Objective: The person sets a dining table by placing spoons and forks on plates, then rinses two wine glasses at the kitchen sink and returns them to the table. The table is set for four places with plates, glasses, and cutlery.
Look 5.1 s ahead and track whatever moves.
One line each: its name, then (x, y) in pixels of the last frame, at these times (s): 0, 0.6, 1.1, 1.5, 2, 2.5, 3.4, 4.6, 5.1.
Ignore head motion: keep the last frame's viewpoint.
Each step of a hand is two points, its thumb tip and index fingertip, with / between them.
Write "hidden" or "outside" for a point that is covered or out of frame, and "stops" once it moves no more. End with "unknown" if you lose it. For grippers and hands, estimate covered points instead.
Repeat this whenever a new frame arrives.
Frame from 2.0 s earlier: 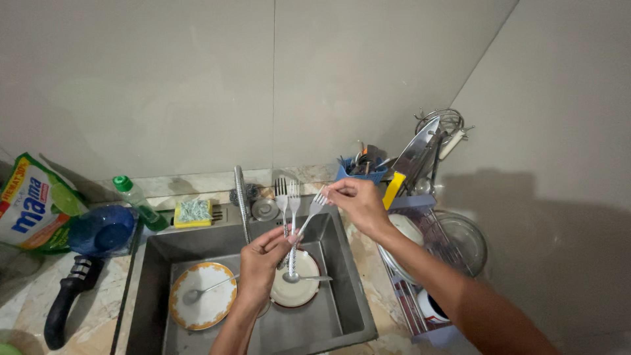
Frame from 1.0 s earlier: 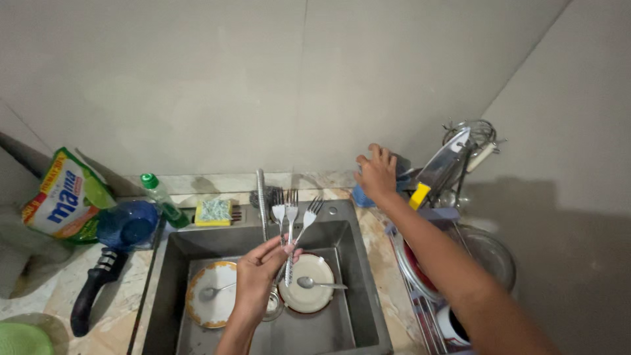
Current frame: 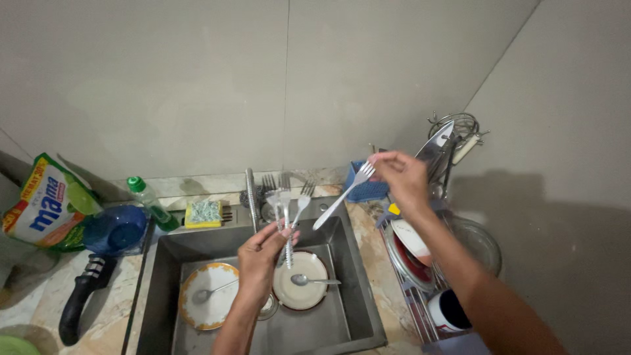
silver fork: (344, 195) (311, 235) (304, 237) (248, 241) outside hidden hidden hidden hidden
silver fork: (298, 214) (303, 227) (297, 226) (239, 233) outside hidden hidden hidden hidden
silver fork with patterned handle: (287, 219) (289, 229) (281, 232) (222, 239) outside hidden hidden hidden hidden
silver fork: (277, 215) (279, 224) (271, 226) (210, 237) outside hidden hidden hidden hidden
left hand: (285, 233)/(286, 221) (286, 242)/(289, 231) (281, 244)/(281, 230) (221, 257)/(223, 240) outside unknown
right hand: (376, 161)/(373, 159) (336, 202)/(333, 202) (328, 210)/(325, 206) (305, 220)/(298, 204) (79, 346)/(57, 330) unknown

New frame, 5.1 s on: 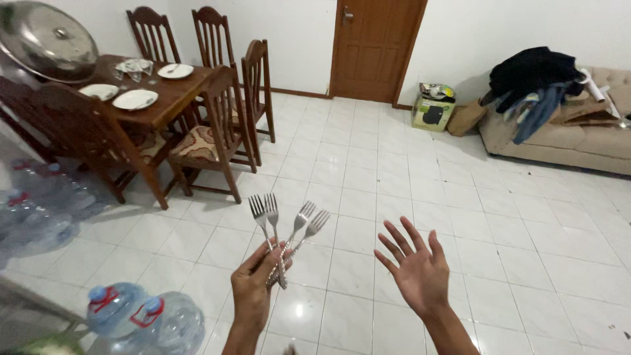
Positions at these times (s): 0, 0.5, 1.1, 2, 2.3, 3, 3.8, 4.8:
silver fork: (302, 243) (297, 92) (242, 57) (70, 88) (3, 80) (6, 33) (48, 20) (116, 95)
silver fork: (293, 235) (292, 104) (235, 65) (62, 90) outside (12, 41) (68, 36) (56, 46)
silver fork with patterned handle: (277, 240) (283, 105) (229, 68) (56, 95) outside (3, 43) (63, 37) (48, 46)
silver fork: (267, 236) (277, 103) (225, 70) (49, 96) outside outside (60, 36) (44, 45)
left hand: (275, 251)/(277, 239) (282, 109)/(283, 108) (233, 71)/(228, 73) (63, 93)/(57, 99) outside outside/(6, 46) (58, 38)/(66, 39) (44, 44)/(52, 48)
right hand: (432, 230)/(401, 217) (383, 103)/(369, 107) (292, 47)/(280, 55) (107, 50)/(96, 63) (54, 42)/(42, 54) (66, 31)/(65, 38) (67, 37)/(70, 41) (127, 103)/(130, 106)

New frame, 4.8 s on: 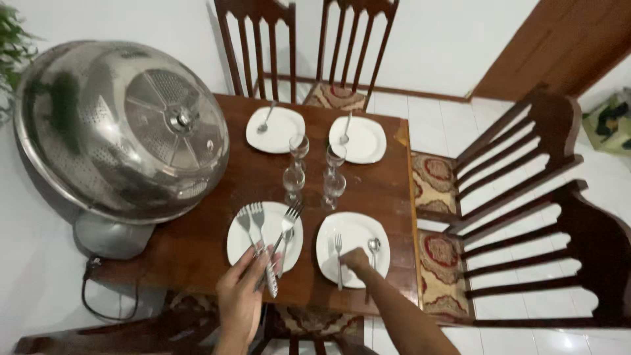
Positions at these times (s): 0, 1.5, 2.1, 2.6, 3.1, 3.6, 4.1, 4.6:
silver fork: (280, 240) (334, 214) (352, 194) (286, 235) (249, 246) (250, 248) (239, 244) (239, 244)
silver fork with patterned handle: (264, 247) (316, 217) (267, 215) (201, 234) (148, 268) (158, 262) (203, 228) (394, 232)
silver fork: (252, 243) (305, 210) (257, 212) (189, 234) (136, 271) (146, 264) (192, 226) (385, 228)
left hand: (261, 250)/(265, 239) (311, 230)/(317, 216) (266, 228)/(270, 214) (198, 252)/(203, 236) (146, 287)/(153, 270) (153, 280)/(161, 265) (197, 241)/(204, 227) (386, 244)/(391, 235)
right hand: (336, 250)/(338, 252) (339, 221)/(334, 219) (362, 191)/(356, 190) (291, 223)/(291, 225) (247, 243)/(250, 245) (248, 242)/(256, 248) (407, 211)/(366, 195) (626, 324)/(552, 270)

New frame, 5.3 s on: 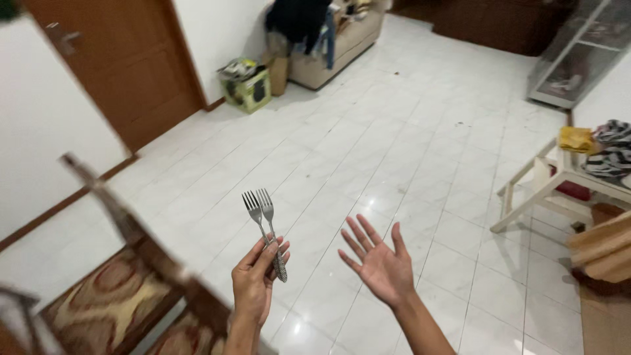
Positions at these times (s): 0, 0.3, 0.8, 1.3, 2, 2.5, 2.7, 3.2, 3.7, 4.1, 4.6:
silver fork with patterned handle: (272, 232) (300, 138) (234, 92) (131, 67) outside outside outside outside outside outside outside
silver fork: (263, 233) (294, 141) (229, 96) (127, 74) outside outside outside outside outside outside outside
left hand: (271, 245)/(273, 235) (299, 154)/(302, 152) (234, 103)/(237, 105) (134, 76)/(136, 82) outside outside outside outside outside outside outside
right hand: (398, 224)/(357, 217) (397, 148)/(368, 148) (316, 76)/(297, 85) (189, 34)/(173, 47) outside outside outside outside outside outside outside

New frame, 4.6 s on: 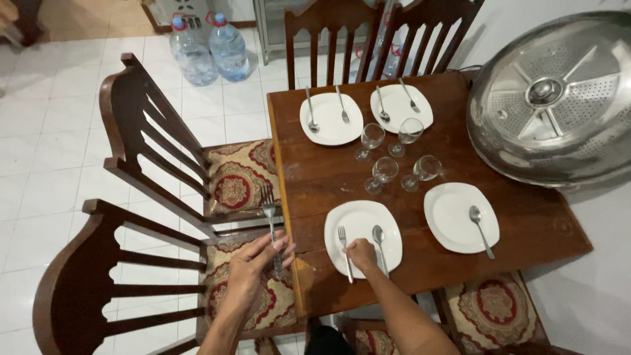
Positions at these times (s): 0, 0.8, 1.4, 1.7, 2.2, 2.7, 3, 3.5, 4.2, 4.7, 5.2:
silver fork: (272, 229) (366, 235) (488, 229) (470, 219) (445, 236) stops
left hand: (275, 244)/(280, 234) (363, 241)/(370, 236) (398, 231)/(395, 214) (347, 222)/(356, 219) (315, 229)/(326, 233) (295, 233)/(305, 242) (287, 219)/(304, 223) (208, 188)/(250, 187) (79, 240)/(162, 227) outside/(14, 294) outside
right hand: (341, 250)/(348, 253) (421, 230)/(411, 222) (494, 229)/(485, 225) (472, 219)/(466, 217) (443, 231)/(443, 233) (454, 237)/(455, 235) (455, 253)/(443, 244) (490, 335)/(460, 291) outside outside outside

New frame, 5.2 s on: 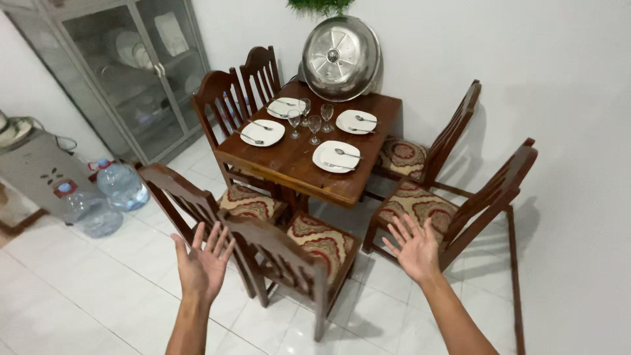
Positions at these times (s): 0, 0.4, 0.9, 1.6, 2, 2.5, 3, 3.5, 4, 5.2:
left hand: (172, 235)/(203, 221) (104, 226)/(155, 215) (79, 182)/(129, 180) (152, 190)/(172, 204) (149, 199)/(161, 215) (141, 163)/(166, 174) (113, 116)/(151, 123) (108, 115)/(148, 122) (103, 114)/(144, 121) (191, 132)/(228, 146)
right hand: (429, 216)/(404, 212) (332, 236)/(319, 224) (276, 224)/(278, 215) (214, 262)/(218, 267) (206, 251)/(211, 259) (228, 194)/(233, 193) (227, 161)/(238, 158) (227, 162)/(237, 156) (224, 161)/(233, 156) (282, 222)/(296, 210)

